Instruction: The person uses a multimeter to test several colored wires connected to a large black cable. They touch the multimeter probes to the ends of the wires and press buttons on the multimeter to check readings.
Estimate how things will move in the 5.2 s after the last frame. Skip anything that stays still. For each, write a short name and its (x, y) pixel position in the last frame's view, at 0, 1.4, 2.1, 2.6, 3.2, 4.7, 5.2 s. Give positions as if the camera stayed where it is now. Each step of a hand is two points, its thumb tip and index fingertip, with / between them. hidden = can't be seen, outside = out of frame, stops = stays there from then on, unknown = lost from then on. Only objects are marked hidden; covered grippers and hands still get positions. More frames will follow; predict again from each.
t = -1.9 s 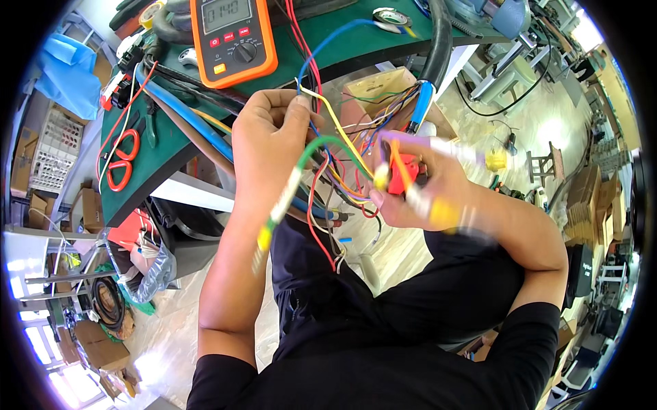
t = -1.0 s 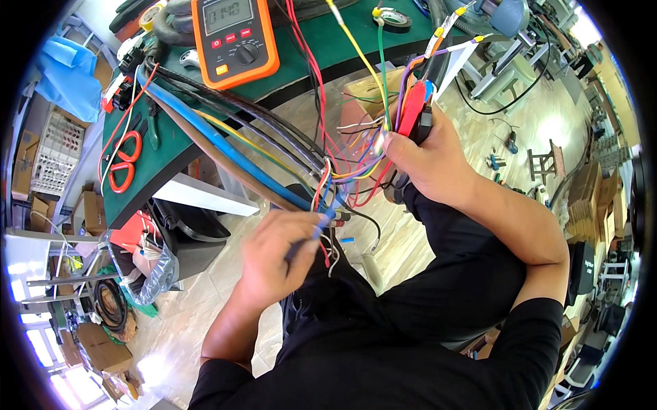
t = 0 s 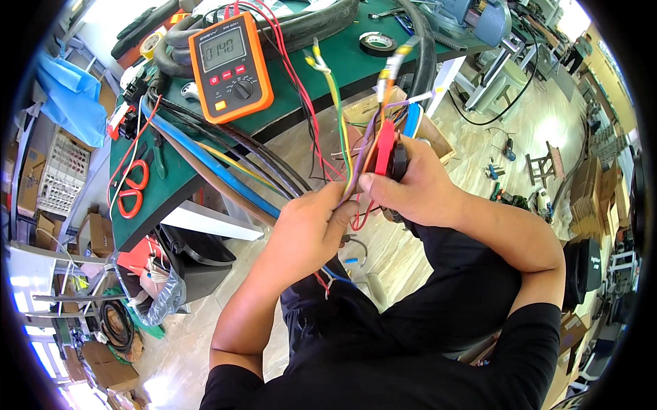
bunch of colored wires with yellow terminals: (354, 154) (358, 175) (309, 196) (309, 205) (290, 203) (261, 206) (261, 206)
red alligator clip test lead: (385, 147) (408, 107) (406, 127) (418, 122) (413, 124) (381, 157) (380, 158)
black test probe: (398, 161) (417, 133) (418, 149) (429, 145) (424, 144) (398, 174) (397, 175)
left hand: (353, 214)/(349, 186) (355, 191)/(365, 214) (336, 179)/(345, 183) (343, 180)/(351, 193) (346, 182)/(344, 179) (302, 170)/(310, 167) (303, 166)/(309, 168)
right hand: (364, 182)/(362, 167) (376, 141)/(375, 141) (377, 162)/(374, 157) (384, 157)/(383, 147) (379, 155)/(382, 158) (372, 195)/(358, 179) (370, 197)/(356, 180)

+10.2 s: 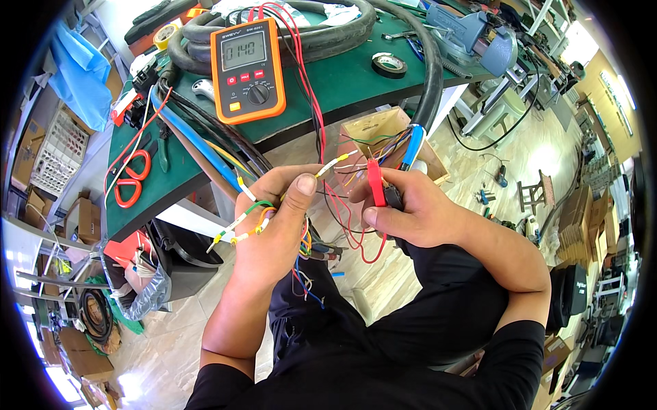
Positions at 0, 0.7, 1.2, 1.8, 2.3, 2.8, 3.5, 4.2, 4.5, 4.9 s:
bunch of colored wires with yellow terminals: (267, 208) hidden hidden (273, 213) (276, 215) (273, 213) (282, 230) (268, 236) (275, 238) (272, 232)
red alligator clip test lead: (375, 181) (374, 184) (371, 190) (368, 190) (368, 191) (368, 190) (365, 204) (339, 222) (338, 218) (341, 214)
black test probe: (391, 197) (390, 199) (387, 204) (386, 204) (386, 205) (385, 205) (384, 213) (393, 174) (400, 156) (394, 157)
right hand: (369, 216)/(357, 199) (366, 218)/(357, 200) (363, 224)/(355, 201) (362, 224)/(354, 200) (364, 225)/(354, 201) (363, 224)/(358, 205) (369, 233)/(366, 218) (375, 189)/(375, 189) (380, 168)/(382, 171) (376, 167)/(378, 174)

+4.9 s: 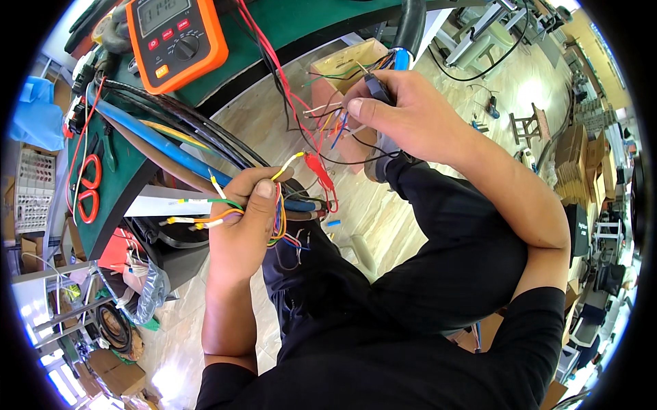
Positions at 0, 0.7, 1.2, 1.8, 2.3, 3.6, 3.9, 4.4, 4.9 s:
bunch of colored wires with yellow terminals: (236, 209) (272, 200) (313, 136) (314, 124) (295, 139) (300, 104) (307, 110) (301, 104) (299, 104)
red alligator clip test lead: (318, 170) (310, 170) (349, 160) (338, 155) (340, 155) (344, 124) (350, 131) (346, 129) (340, 128)
black test probe: (377, 88) (407, 51) (401, 59) (404, 66) (381, 103) (387, 101) (399, 106) (377, 124) (374, 134)
black cable end with blue sleeve and stripped wires: (388, 64) (372, 90) (374, 90) (386, 88) (408, 63) (408, 53) (416, 52) (408, 60) (407, 61)
left hand: (268, 178)/(284, 174) (283, 182)/(279, 169) (323, 138)/(323, 130) (328, 124)/(326, 127) (320, 122)/(327, 137) (328, 82)/(332, 87) (338, 90)/(346, 90) (326, 85)/(332, 92) (324, 83)/(331, 91)
right hand: (354, 104)/(358, 113) (376, 60)/(367, 66) (372, 72)/(369, 82) (378, 76)/(374, 84) (359, 119)/(349, 108) (368, 109)/(369, 101) (396, 128)/(386, 107) (383, 142)/(363, 127) (388, 153)/(352, 126)

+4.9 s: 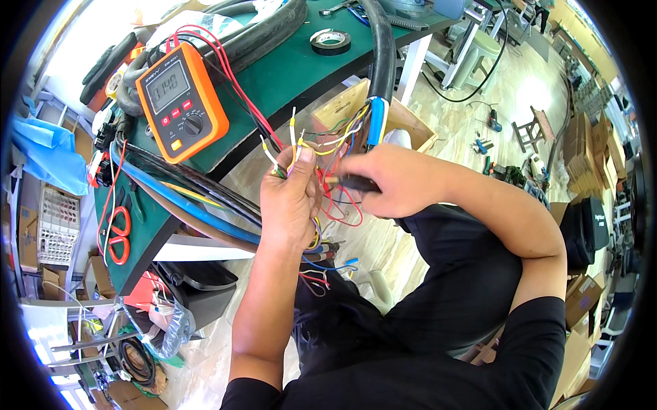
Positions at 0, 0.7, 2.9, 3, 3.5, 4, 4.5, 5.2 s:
bunch of colored wires with yellow terminals: (289, 166) (308, 179) (268, 195) (217, 201) (206, 187) (205, 185) (207, 193) (216, 182)
red alligator clip test lead: (325, 182) (337, 182) (315, 192) (271, 198) (255, 193) (257, 202) stops
black test probe: (357, 182) (363, 160) (372, 163) (365, 167) (355, 167) (349, 173) stops
left hand: (307, 147)/(315, 151) (333, 166)/(332, 161) (270, 172)/(268, 153) (218, 176)/(200, 149) (208, 172)/(181, 145) (210, 180)/(181, 145) stops
right hand: (371, 197)/(338, 178) (364, 179)/(376, 159) (370, 186)/(369, 166) (365, 184)/(364, 167) (356, 188)/(365, 172) (347, 196)/(354, 180) stops

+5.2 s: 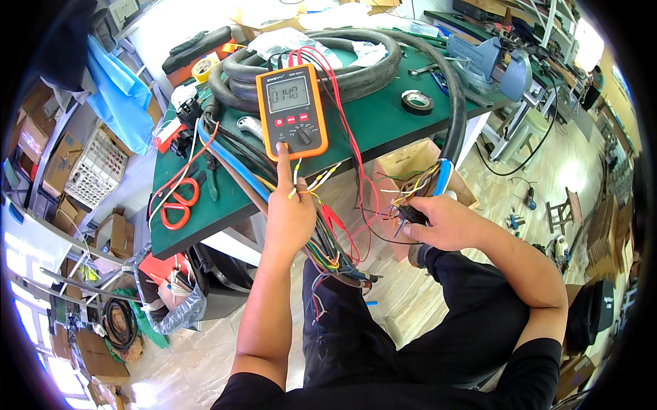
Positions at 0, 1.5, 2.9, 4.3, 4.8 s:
left hand: (298, 186)/(277, 148) (302, 187)/(290, 152) stops

